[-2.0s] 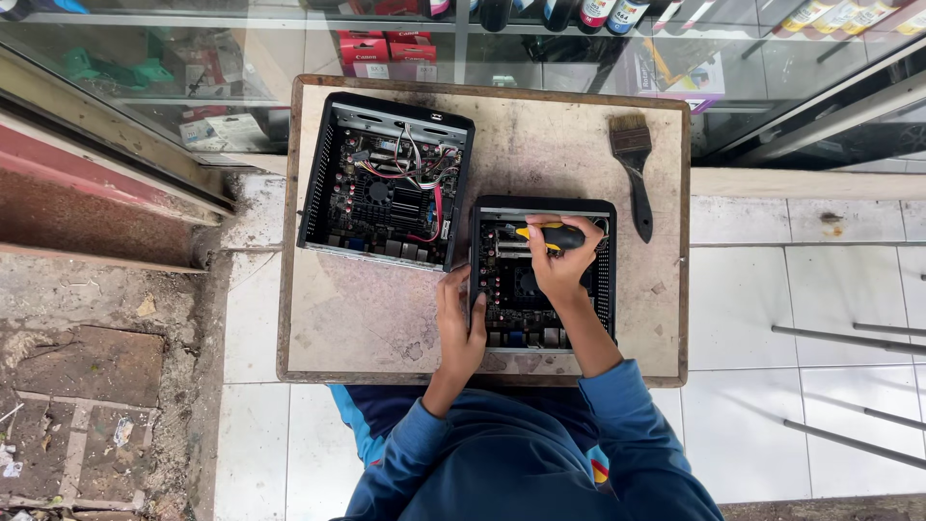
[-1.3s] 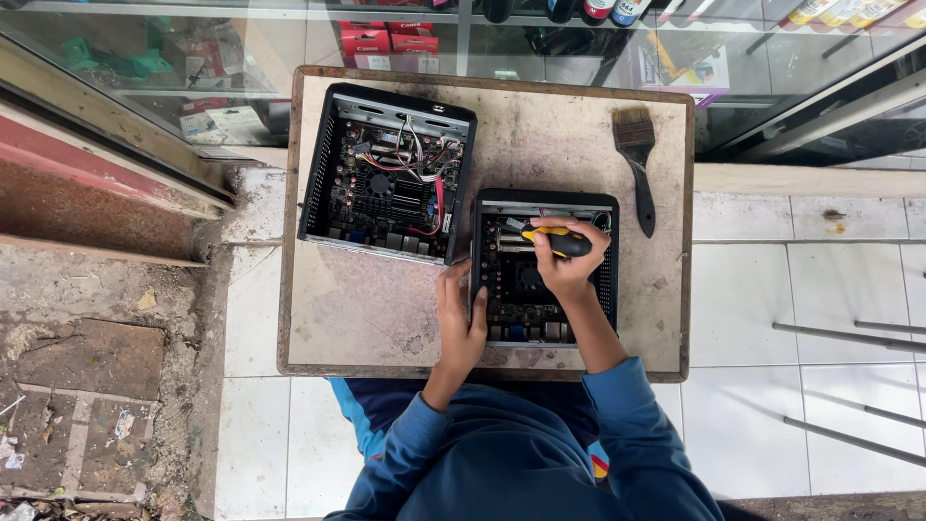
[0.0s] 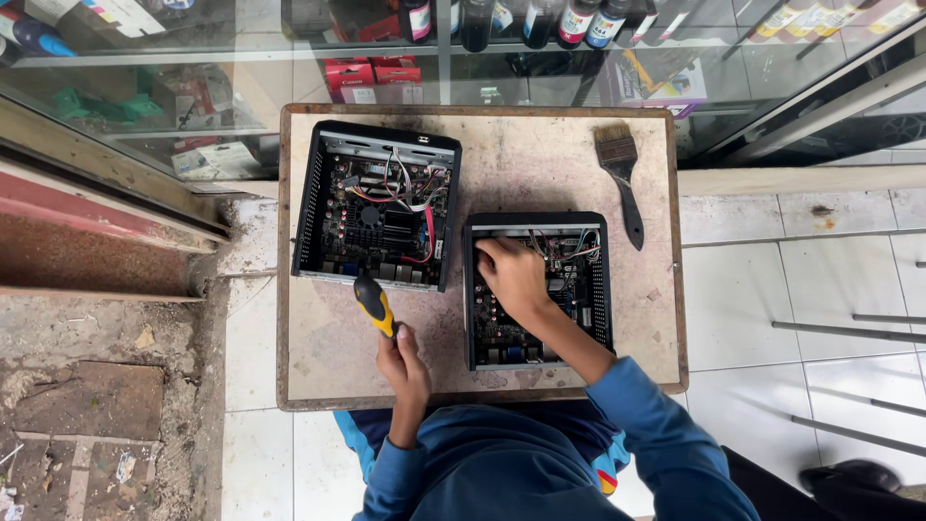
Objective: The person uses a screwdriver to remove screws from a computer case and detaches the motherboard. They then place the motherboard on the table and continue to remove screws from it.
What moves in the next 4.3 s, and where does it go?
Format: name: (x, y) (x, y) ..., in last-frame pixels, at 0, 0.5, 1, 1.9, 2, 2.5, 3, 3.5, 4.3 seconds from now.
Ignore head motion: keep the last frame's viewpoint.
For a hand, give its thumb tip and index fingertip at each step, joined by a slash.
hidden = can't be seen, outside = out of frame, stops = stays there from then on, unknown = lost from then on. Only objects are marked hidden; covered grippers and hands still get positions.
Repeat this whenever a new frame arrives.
yellow and black screwdriver: (379, 311) (215, 343) (242, 333) (428, 318) (420, 316) (360, 320) (340, 320) (338, 333) (626, 337)
open black mini computer case with motherboard: (537, 291) (537, 291) (537, 291) (526, 311) (521, 313) (482, 319) stops
open black mini computer case with red cable: (378, 205) (378, 205) (378, 205) (378, 205) (378, 205) (339, 206) stops
left hand: (395, 332)/(413, 337) (244, 360)/(264, 361) (267, 362)/(273, 370) (426, 345)/(447, 343) (423, 344)/(441, 333) (366, 343)/(391, 336) (358, 335)/(383, 339) (357, 356)/(382, 356) (536, 302)/(512, 271)
right hand: (487, 255)/(478, 248) (716, 371)/(708, 367) (726, 374)/(719, 375) (584, 214)/(578, 212) (583, 223)/(578, 222) (529, 210)/(525, 203) (514, 153)/(512, 143) (534, 153)/(532, 136) (637, 333)/(682, 337)

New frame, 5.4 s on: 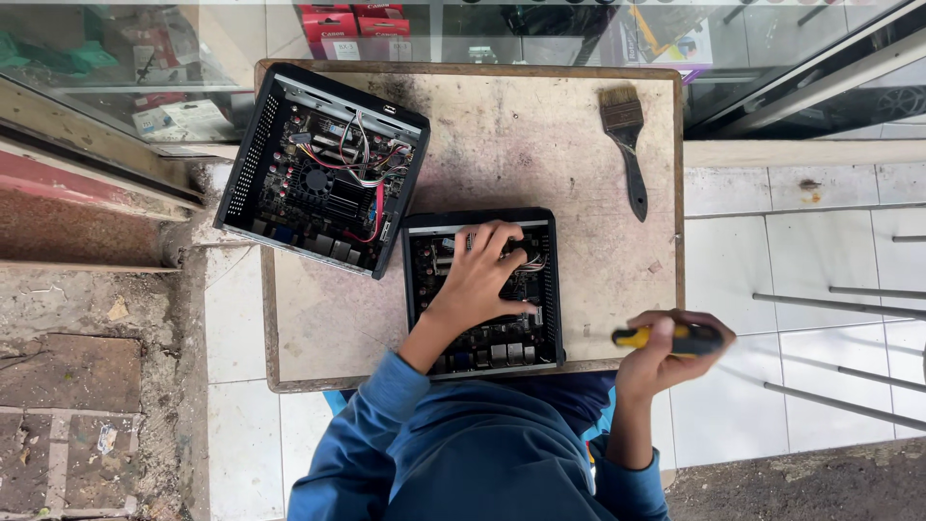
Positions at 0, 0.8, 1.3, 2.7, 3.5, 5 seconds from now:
yellow and black screwdriver: (651, 337) (625, 293) (680, 360) (627, 283) (596, 210) (592, 218)
open black mini computer case with motherboard: (483, 294) (482, 293) (498, 292) (499, 310) (493, 280) (493, 278)
left hand: (533, 308)/(514, 267) (501, 325)/(516, 256) (508, 308)/(509, 274) (530, 287)/(496, 296) (524, 256)/(480, 264) (525, 256)/(480, 265)
right hand: (668, 320)/(687, 318) (651, 311)/(654, 283) (711, 368)/(715, 353) (621, 279)/(641, 271) (576, 198)/(599, 195) (561, 212)/(595, 231)

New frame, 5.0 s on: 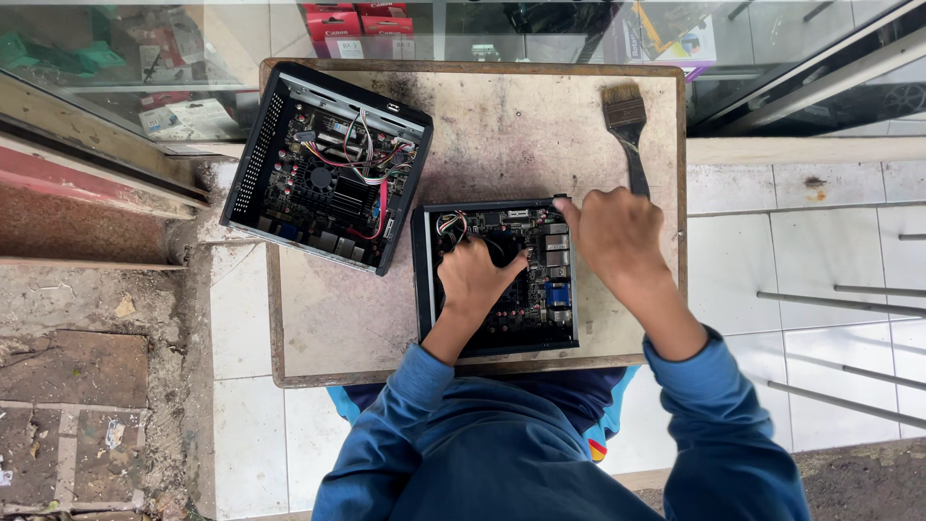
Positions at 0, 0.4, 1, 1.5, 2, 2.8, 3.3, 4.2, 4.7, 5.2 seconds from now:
yellow and black screwdriver: (593, 217) (578, 211) (576, 204) (583, 204) (579, 199) (576, 198) (572, 199) (567, 206) (574, 205) (578, 210)
left hand: (526, 255)/(481, 264) (527, 258)/(481, 265) (514, 255)/(484, 263) (599, 228)/(586, 158) (603, 218)/(576, 185) (589, 219)/(571, 190) (584, 212)/(577, 185) (564, 213)/(579, 206) (495, 203)/(506, 171) (481, 193)/(495, 179)
right hand: (563, 211)/(596, 230) (582, 217)/(582, 201) (585, 207)/(564, 175) (584, 214)/(578, 174) (578, 216)/(572, 178) (567, 236)/(566, 193) (571, 214)/(565, 190) (580, 226)/(567, 185) (566, 212)/(573, 191) (565, 215)/(573, 198)

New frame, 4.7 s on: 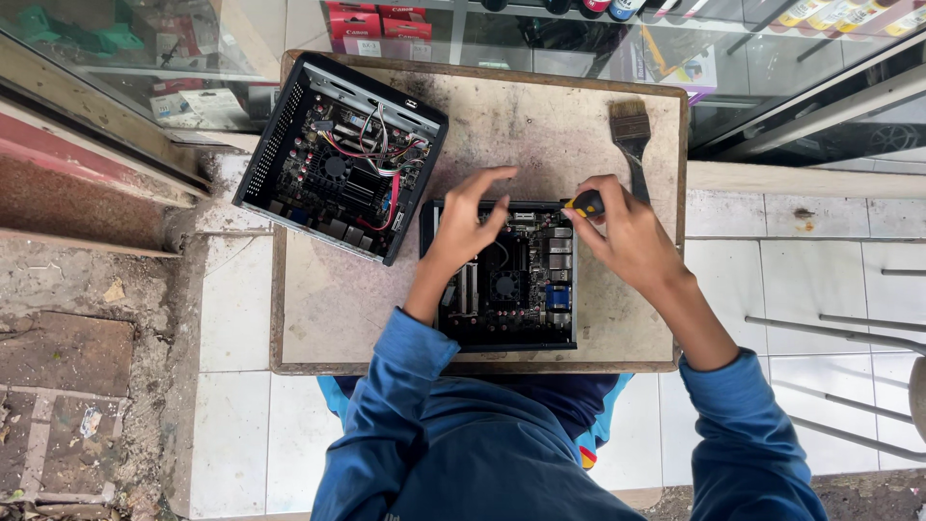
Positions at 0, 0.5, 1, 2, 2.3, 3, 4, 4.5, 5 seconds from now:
yellow and black screwdriver: (583, 205) (587, 210) (590, 213) (587, 225) (647, 239) (671, 291) (670, 326) (638, 329) (646, 292)
open black mini computer case with motherboard: (499, 276) (499, 276) (499, 276) (499, 276) (499, 276) (499, 276) (510, 289) (532, 302) (513, 299)
small metal screw: hidden hidden hidden (526, 213) (509, 160) (521, 113) (532, 120) stops
left hand: (505, 201)/(518, 170) (493, 190)/(507, 177) (494, 190)/(507, 181) (523, 215)/(532, 206) (504, 163)/(513, 156) (520, 122)/(523, 122) (495, 228)/(490, 224) (457, 288)/(457, 270) (431, 301)/(437, 282)
right hand: (575, 212)/(583, 192) (574, 215)/(582, 198) (578, 215)/(589, 198) (573, 228)/(599, 210) (650, 228)/(692, 225) (681, 288)/(712, 291) (698, 307)/(705, 303) (629, 291)/(626, 304) (686, 259)/(675, 262)

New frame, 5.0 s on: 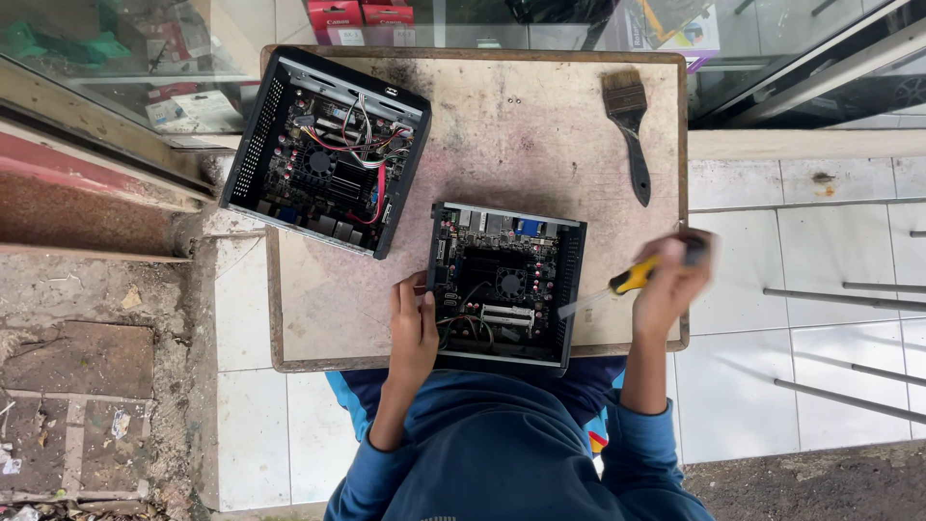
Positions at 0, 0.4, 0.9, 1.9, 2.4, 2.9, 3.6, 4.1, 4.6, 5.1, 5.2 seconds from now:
yellow and black screwdriver: (641, 272) (609, 262) (604, 258) (603, 225) (586, 239) (583, 233) (601, 283) (714, 282) (717, 289) (728, 296) (727, 296)
left hand: (423, 295)/(428, 275) (432, 280)/(425, 253) (432, 279)/(424, 254) (435, 278)/(429, 251) (433, 277)/(427, 252) (435, 278)/(427, 253) (466, 299)/(469, 276) (543, 236)/(543, 254) (556, 242)/(546, 256) (566, 242)/(555, 252) (564, 240)/(553, 251)
right hand: (680, 236)/(670, 239) (616, 253)/(632, 252) (609, 248)/(624, 249) (609, 231)/(593, 204) (578, 230)/(604, 219) (569, 255)/(577, 201) (641, 271)/(627, 266) (755, 284)/(744, 286) (762, 294)/(748, 296) (772, 303)/(768, 299) (770, 302)/(770, 296)

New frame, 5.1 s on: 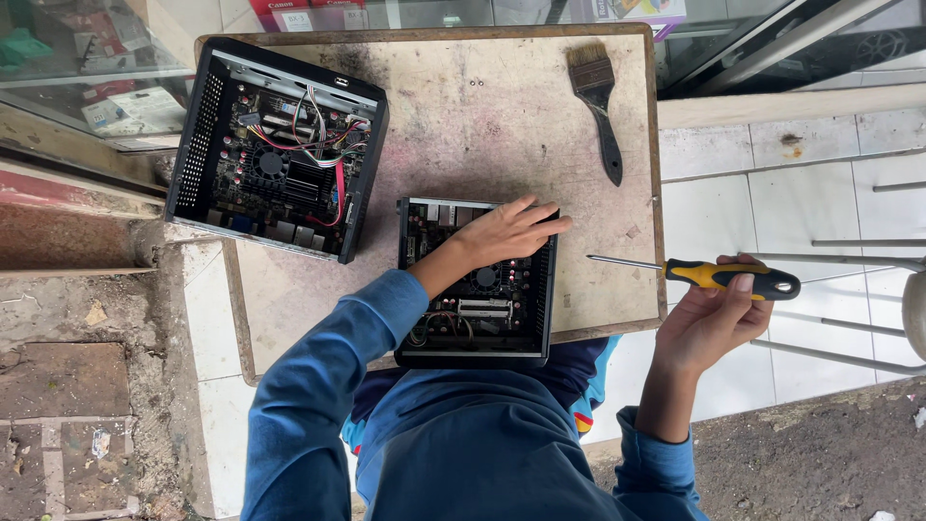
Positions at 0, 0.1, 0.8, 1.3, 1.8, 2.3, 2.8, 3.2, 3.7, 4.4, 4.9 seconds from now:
yellow and black screwdriver: (705, 275) (704, 275) (678, 272) (587, 245) (581, 243) (582, 233) (571, 217) (574, 212) (561, 228) (580, 232) (578, 227)
left hand: (541, 226)/(530, 237) (539, 224)/(529, 236) (542, 227)/(528, 237) (493, 214)/(482, 202) stops
right hand: (749, 280)/(745, 276) (747, 279)/(747, 272) (714, 276)/(719, 269) (591, 249)/(606, 234) (581, 246)/(596, 230) (581, 230)/(607, 215) (556, 218)/(580, 201) (569, 203)/(595, 193) (550, 241)/(546, 214) (559, 237)/(585, 205) (567, 231)/(578, 197)

